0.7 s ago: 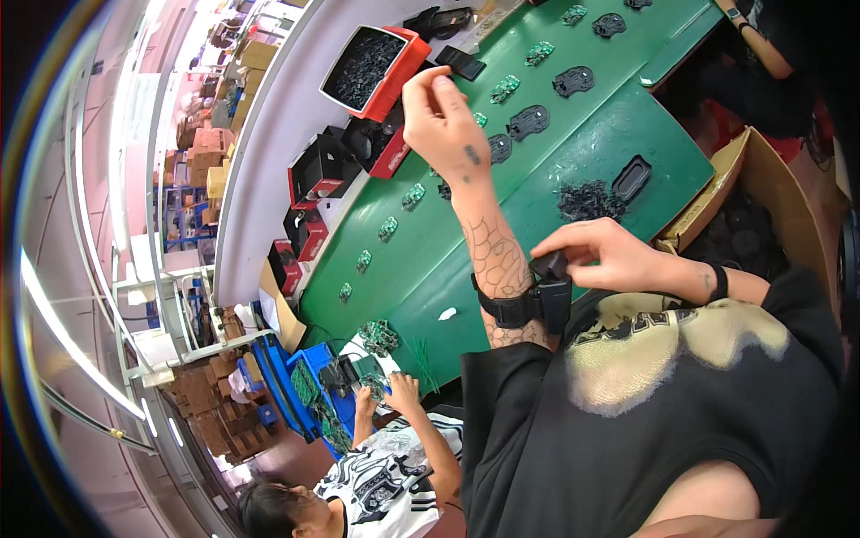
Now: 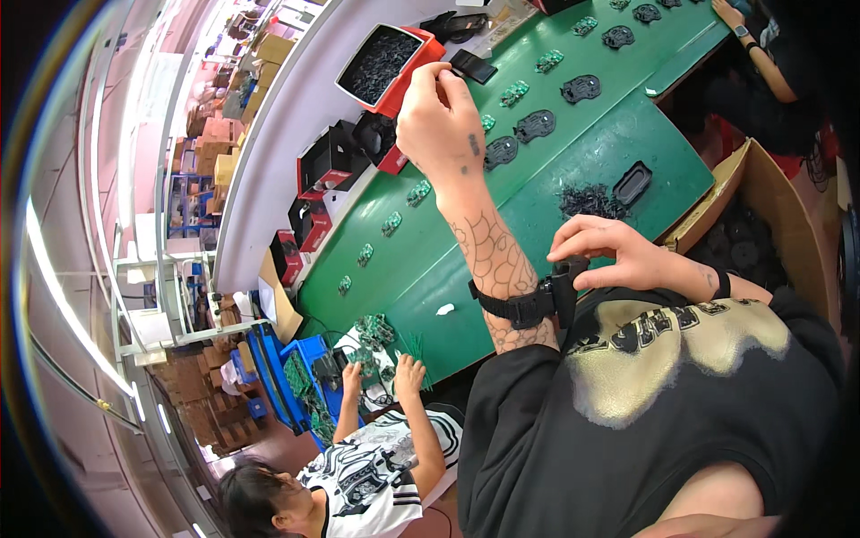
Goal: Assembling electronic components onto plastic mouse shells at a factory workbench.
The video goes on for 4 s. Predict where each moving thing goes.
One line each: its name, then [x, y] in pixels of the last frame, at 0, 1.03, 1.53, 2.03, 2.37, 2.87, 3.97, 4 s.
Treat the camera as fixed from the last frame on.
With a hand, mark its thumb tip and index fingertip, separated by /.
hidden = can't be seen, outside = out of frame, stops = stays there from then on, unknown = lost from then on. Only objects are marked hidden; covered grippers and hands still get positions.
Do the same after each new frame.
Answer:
black strap-on wrist device: [556, 293] [559, 281] [540, 260] [505, 236] [536, 249] [557, 205] [704, 285] [703, 285]
left hand: [446, 73]/[446, 70] [425, 119]/[433, 113] [490, 160]/[487, 161] [465, 205]/[476, 200] [547, 242]/[545, 236] [569, 242]/[529, 208] [717, 267]/[720, 266] [717, 268]/[719, 267]
right hand: [578, 288]/[554, 261] [553, 286]/[548, 249] [518, 255]/[537, 250] [496, 220]/[510, 213] [528, 216]/[531, 225] [560, 179]/[562, 193] [720, 182]/[718, 184] [720, 186]/[718, 189]

